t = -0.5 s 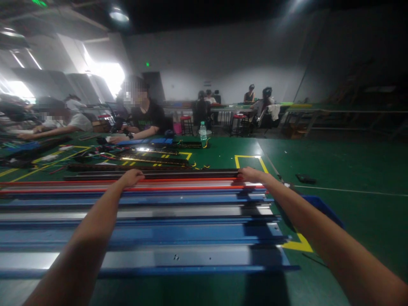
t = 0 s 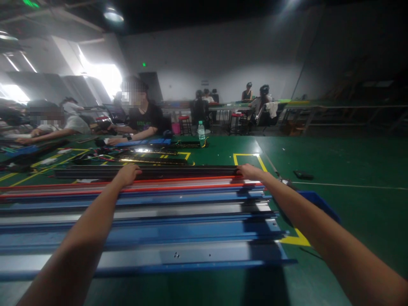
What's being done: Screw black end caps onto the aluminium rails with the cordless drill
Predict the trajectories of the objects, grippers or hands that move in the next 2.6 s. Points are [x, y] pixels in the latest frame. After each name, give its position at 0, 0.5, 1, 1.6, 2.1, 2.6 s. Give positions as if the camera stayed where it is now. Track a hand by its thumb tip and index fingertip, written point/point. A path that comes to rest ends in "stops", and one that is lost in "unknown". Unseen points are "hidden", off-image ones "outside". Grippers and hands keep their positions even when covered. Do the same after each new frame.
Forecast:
black aluminium rail: [150, 172] [145, 169] [128, 177] [106, 202] [93, 221] [93, 235]
left hand: [141, 170]/[141, 173] [133, 167]/[133, 168] [120, 171]/[121, 173] [100, 189]/[101, 188] [88, 201]/[90, 197] [74, 213]/[80, 207]
right hand: [237, 177]/[238, 174] [241, 170]/[243, 168] [246, 168]/[245, 169] [252, 180]/[253, 181] [259, 190]/[258, 189] [265, 200]/[261, 201]

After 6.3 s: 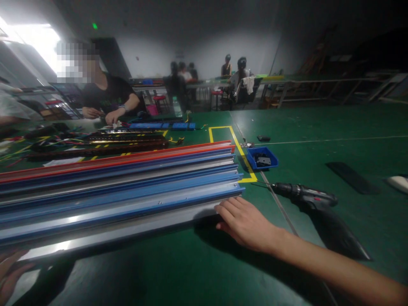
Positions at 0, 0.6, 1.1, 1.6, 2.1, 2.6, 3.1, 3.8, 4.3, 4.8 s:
red aluminium rail: [124, 160] [124, 160] [124, 160] [113, 159] [114, 159] [116, 160] [118, 158] [111, 157] [115, 156] [115, 156]
blue aluminium rail: [124, 169] [124, 169] [124, 169] [124, 169] [124, 169] [124, 169] [124, 169] [124, 169] [114, 170] [117, 169]

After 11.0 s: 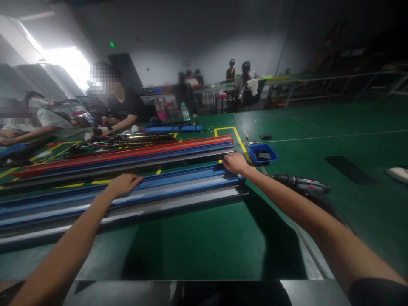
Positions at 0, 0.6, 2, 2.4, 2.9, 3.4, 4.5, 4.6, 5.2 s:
blue aluminium rail: [131, 185] [131, 187] [135, 177] [135, 176] [135, 175] [142, 173] stops
blue aluminium rail: [131, 199] [131, 199] [131, 199] [131, 199] [131, 199] [140, 194] [146, 186] [148, 184] [158, 178]
left hand: [143, 178]/[138, 183] [142, 180]/[138, 186] [149, 175]/[146, 173] [148, 175]/[144, 174] [146, 170]/[143, 174] [147, 188]/[145, 185] [149, 179]/[147, 174] [150, 178]/[148, 172] [153, 176]/[151, 172]
right hand: [224, 161]/[226, 162] [223, 167]/[227, 168] [222, 164]/[224, 162] [221, 162]/[223, 159] [222, 158]/[222, 158] [228, 175]/[224, 173] [226, 170]/[224, 168] [226, 169]/[223, 165] [224, 164]/[228, 161]

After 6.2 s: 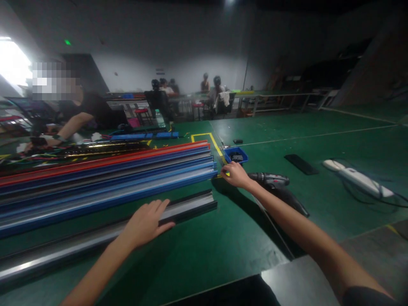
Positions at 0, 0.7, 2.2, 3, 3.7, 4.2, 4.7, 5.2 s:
black aluminium rail: [108, 235] [120, 231] [150, 224] [144, 227] [145, 227] [146, 225] [141, 226] [133, 229]
left hand: [173, 221]/[169, 201] [173, 223]/[169, 203] [166, 229]/[166, 206] [168, 230]/[167, 207] [167, 232]/[166, 208] [167, 231]/[167, 207] [170, 226]/[169, 203] [170, 225]/[169, 203]
right hand: [223, 172]/[223, 173] [238, 154]/[236, 152] [235, 160]/[237, 160] [238, 148]/[240, 151] [243, 153]/[234, 155] [240, 159]/[237, 160] [237, 160]/[238, 162] [237, 159]/[231, 162]

